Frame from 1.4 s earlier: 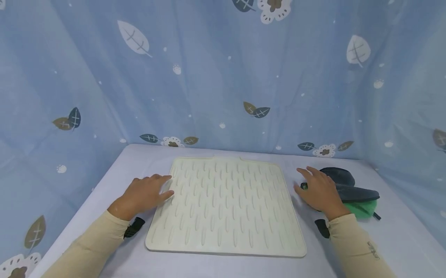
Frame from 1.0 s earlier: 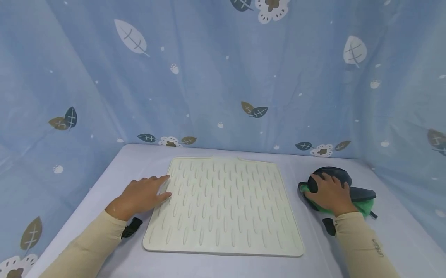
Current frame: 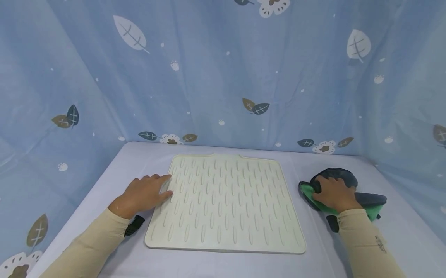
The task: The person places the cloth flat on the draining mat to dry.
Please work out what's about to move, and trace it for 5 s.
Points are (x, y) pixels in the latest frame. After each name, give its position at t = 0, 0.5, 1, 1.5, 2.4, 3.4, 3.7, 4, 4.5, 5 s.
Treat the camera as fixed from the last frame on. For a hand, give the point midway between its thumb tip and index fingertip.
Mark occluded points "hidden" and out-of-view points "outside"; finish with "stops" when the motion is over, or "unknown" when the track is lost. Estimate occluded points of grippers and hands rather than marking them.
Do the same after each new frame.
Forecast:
green and dark grey cloth: (346, 193) (347, 193) (341, 195) (328, 186) (294, 173) (243, 165) (236, 175) (236, 186) (235, 189) (235, 192)
right hand: (317, 190) (319, 191) (319, 181) (317, 169) (296, 157) (244, 154) (235, 165) (230, 176) (228, 186) (232, 186)

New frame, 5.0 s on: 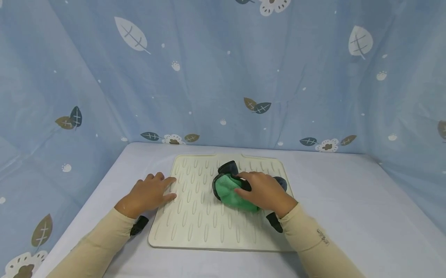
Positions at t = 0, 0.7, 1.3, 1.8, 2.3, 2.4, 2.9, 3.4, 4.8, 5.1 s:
green and dark grey cloth: (237, 191) (238, 191) (238, 191) (237, 191) (236, 191) (235, 191) (233, 189) (231, 186) (224, 187) (223, 187)
left hand: (172, 190) (172, 189) (203, 185) (211, 195) (208, 193) (206, 193) (195, 186) (181, 178) (176, 179) (182, 180)
right hand: (235, 185) (244, 183) (243, 185) (242, 186) (242, 187) (242, 187) (243, 183) (253, 176) (258, 173) (247, 172)

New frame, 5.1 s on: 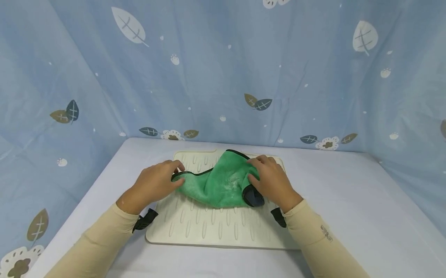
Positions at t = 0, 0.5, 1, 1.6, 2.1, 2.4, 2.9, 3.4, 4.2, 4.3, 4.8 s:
green and dark grey cloth: (222, 185) (221, 184) (224, 184) (226, 184) (227, 177) (226, 175) (225, 173) (224, 170) (223, 180) stops
left hand: (181, 177) (188, 189) (190, 198) (190, 196) (191, 181) (190, 173) (186, 169) (182, 162) (183, 179) stops
right hand: (247, 170) (230, 192) (242, 206) (248, 201) (256, 191) (258, 186) (262, 186) (267, 186) (259, 192) (258, 192) (262, 194)

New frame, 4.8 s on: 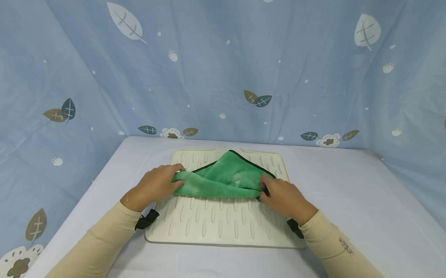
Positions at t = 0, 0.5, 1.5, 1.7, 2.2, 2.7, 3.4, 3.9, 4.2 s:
left hand: (182, 179) (180, 169) (183, 167) (186, 174) (184, 176) (182, 170) (181, 166) (178, 159) (179, 163)
right hand: (262, 193) (266, 189) (261, 186) (258, 191) (258, 188) (258, 185) (259, 183) (260, 177) (259, 178)

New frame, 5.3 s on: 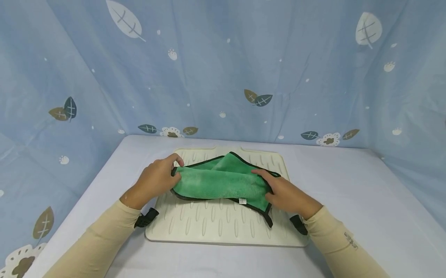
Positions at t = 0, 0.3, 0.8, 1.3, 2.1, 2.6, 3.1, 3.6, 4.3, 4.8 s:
left hand: (177, 171) (178, 176) (182, 178) (181, 176) (175, 174) (175, 181) (181, 184) (186, 182) (180, 185) (184, 187)
right hand: (258, 183) (258, 185) (254, 184) (252, 189) (256, 195) (252, 201) (254, 182) (254, 186) (266, 190) (264, 186)

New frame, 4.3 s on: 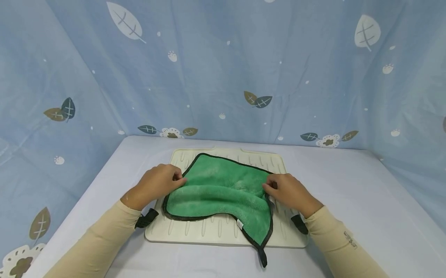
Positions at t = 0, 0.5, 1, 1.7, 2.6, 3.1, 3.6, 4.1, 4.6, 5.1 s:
left hand: (180, 186) (184, 187) (187, 183) (183, 179) (186, 187) (188, 176) (185, 166) (185, 169) (189, 178) (204, 203)
right hand: (265, 191) (264, 187) (265, 184) (267, 176) (266, 178) (265, 172) (267, 166) (262, 166) (252, 183) (237, 214)

